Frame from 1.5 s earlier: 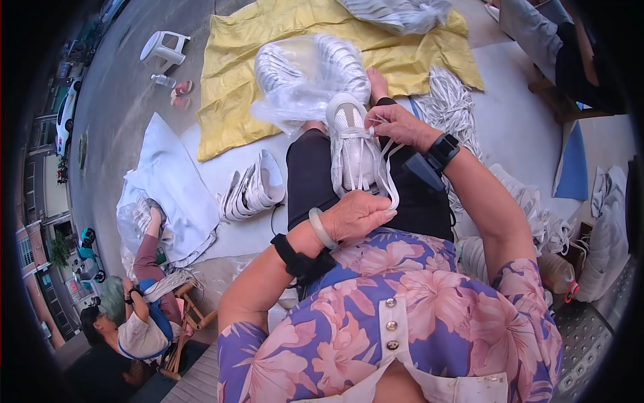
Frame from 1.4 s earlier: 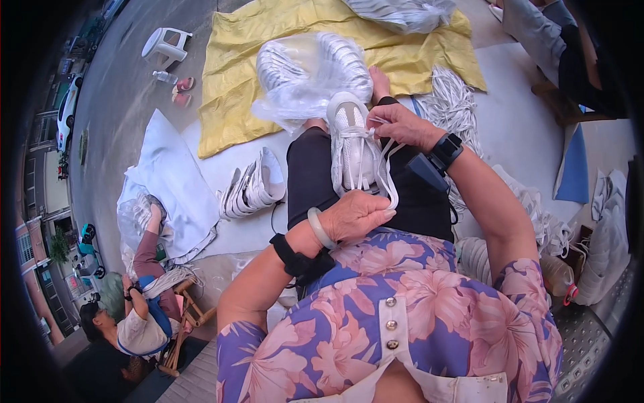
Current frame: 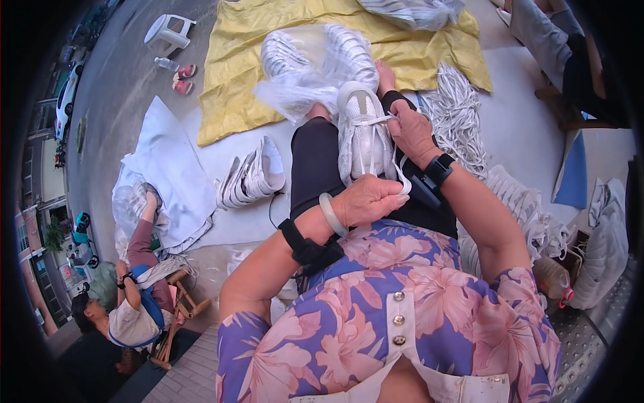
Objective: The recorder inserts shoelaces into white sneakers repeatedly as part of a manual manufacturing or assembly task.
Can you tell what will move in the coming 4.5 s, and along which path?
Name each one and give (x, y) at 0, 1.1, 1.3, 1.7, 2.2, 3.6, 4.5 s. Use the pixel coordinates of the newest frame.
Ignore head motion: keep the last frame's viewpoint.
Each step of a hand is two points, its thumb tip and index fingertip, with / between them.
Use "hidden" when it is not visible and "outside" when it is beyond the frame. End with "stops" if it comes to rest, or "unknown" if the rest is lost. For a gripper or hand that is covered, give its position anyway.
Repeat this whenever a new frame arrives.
white shoelace: (380, 131) (370, 161) (371, 161) (369, 157) (370, 144) (383, 170) (368, 133)
left hand: (405, 200)/(388, 208) (407, 227)/(394, 223) (408, 226)/(394, 223) (411, 221)/(395, 218) (414, 216)/(399, 213) (436, 282)/(439, 264) (300, 162)/(302, 142)
right hand: (394, 117)/(395, 109) (364, 124)/(363, 118) (348, 120)/(352, 116) (363, 122)/(363, 118) (352, 101)/(358, 101) (367, 170)/(364, 162) (426, 153)/(419, 136)

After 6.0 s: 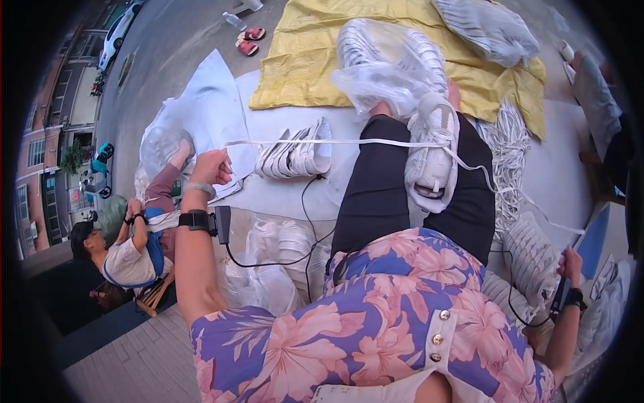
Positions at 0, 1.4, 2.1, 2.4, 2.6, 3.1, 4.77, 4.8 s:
left hand: (227, 149)/(230, 162) (415, 140)/(414, 144) (417, 129)/(415, 128) (418, 133)/(415, 130) (417, 131)/(407, 122) (420, 157)/(422, 139) (407, 115)/(404, 106) (413, 115)/(411, 110)
right hand: (573, 249)/(567, 258) (454, 145)/(454, 147) (453, 155)/(458, 157) (453, 155)/(458, 157) (453, 152)/(458, 154) (432, 152)/(434, 148) (458, 182)/(461, 169) (458, 182)/(461, 170)

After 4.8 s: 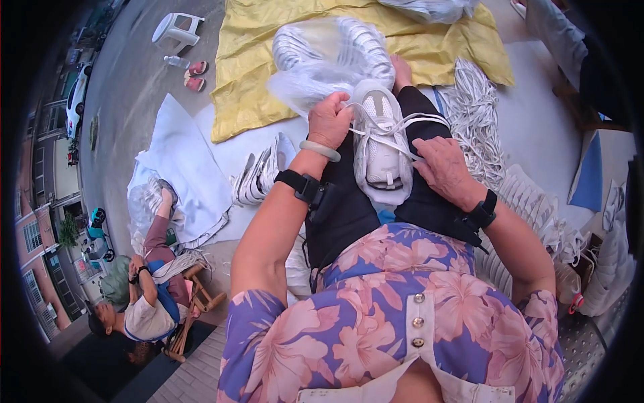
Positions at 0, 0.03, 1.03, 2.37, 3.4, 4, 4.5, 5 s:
white shoelace: (383, 131) (386, 131) (385, 135) (390, 132) (396, 137) (393, 133) (384, 135) (384, 137)
left hand: (350, 111)/(346, 102) (354, 110)/(352, 104) (359, 141)/(361, 134) (300, 171)/(297, 169) (377, 156)/(384, 136) (388, 162)/(392, 135) (361, 143)/(356, 147) (319, 165)/(320, 168)
right hand: (420, 165)/(419, 151) (420, 165)/(419, 152) (482, 204)/(483, 196) (408, 159)/(418, 126) (426, 151)/(432, 153) (402, 133)/(419, 137) (403, 131)/(423, 140) (397, 128)/(408, 132)

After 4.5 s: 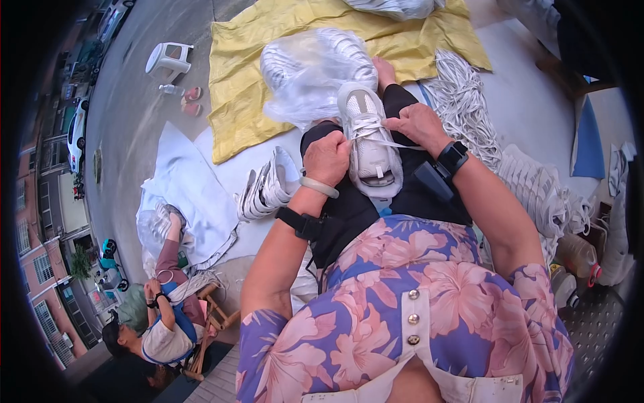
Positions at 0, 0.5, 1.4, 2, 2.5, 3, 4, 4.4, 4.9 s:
left hand: (347, 142)/(343, 147) (310, 168)/(311, 170) (310, 175)/(311, 172) (233, 188)/(232, 192) (199, 167)/(197, 165) (179, 189)/(179, 187) (208, 231)/(206, 234) (183, 275)/(185, 277) (324, 175)/(326, 187)
right hand: (385, 125)/(407, 130) (379, 122)/(391, 125) (416, 140)/(419, 143) (499, 149)/(496, 144) (537, 151)/(535, 145) (459, 163)/(457, 148) (516, 148)/(515, 142) (600, 172)/(599, 170) (433, 160)/(432, 170)

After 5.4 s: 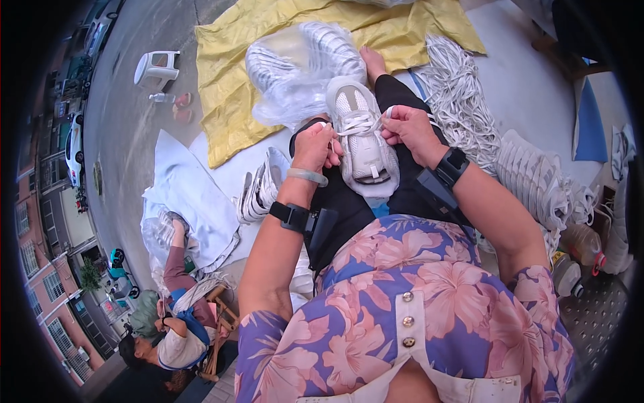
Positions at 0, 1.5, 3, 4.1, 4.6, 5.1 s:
white shoelace: (358, 125) (363, 125) (369, 127) (383, 131) (364, 132) (360, 130)
left hand: (332, 126)/(336, 136) (343, 130)/(335, 129) (348, 148)/(344, 138) (371, 132)/(367, 135) (245, 265)/(245, 263) (322, 146)/(323, 138)
right hand: (382, 116)/(382, 122) (387, 134)/(394, 135) (516, 204)/(520, 202) (390, 146)/(384, 124) (390, 150)/(390, 119) (382, 116)/(386, 117)

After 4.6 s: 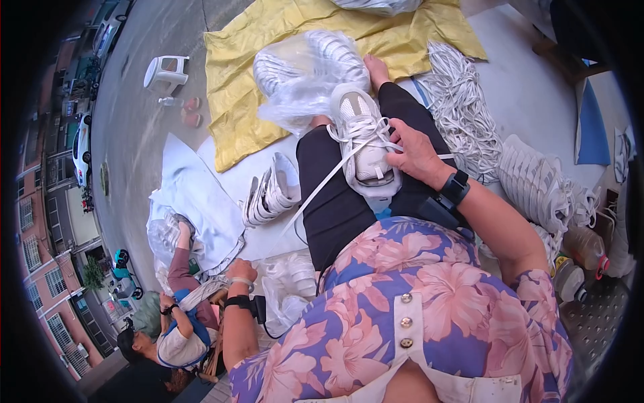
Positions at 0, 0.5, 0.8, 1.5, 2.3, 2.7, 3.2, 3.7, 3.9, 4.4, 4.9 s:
white shoelace: (366, 137) (361, 135) (365, 134) (360, 133) (359, 141) (359, 141) (354, 143) (353, 141) (353, 141) (356, 141) (346, 147)
left hand: (249, 266)/(249, 265) (325, 150)/(326, 142) (348, 140)/(345, 129) (334, 135)/(336, 128) (344, 155)/(336, 155) (295, 181)/(293, 183) (290, 189)/(288, 182) (238, 209)/(236, 213) (202, 237)/(202, 242) (228, 234)/(227, 241) (248, 178)/(246, 169)
right hand: (390, 154)/(391, 124) (383, 122)/(387, 123) (382, 128)/(383, 136) (384, 143)/(391, 144) (497, 148)/(502, 159) (502, 151)/(505, 162) (521, 153)/(524, 148) (554, 150)/(553, 142) (560, 149)/(560, 146) (512, 142)/(513, 152) (426, 160)/(415, 154)

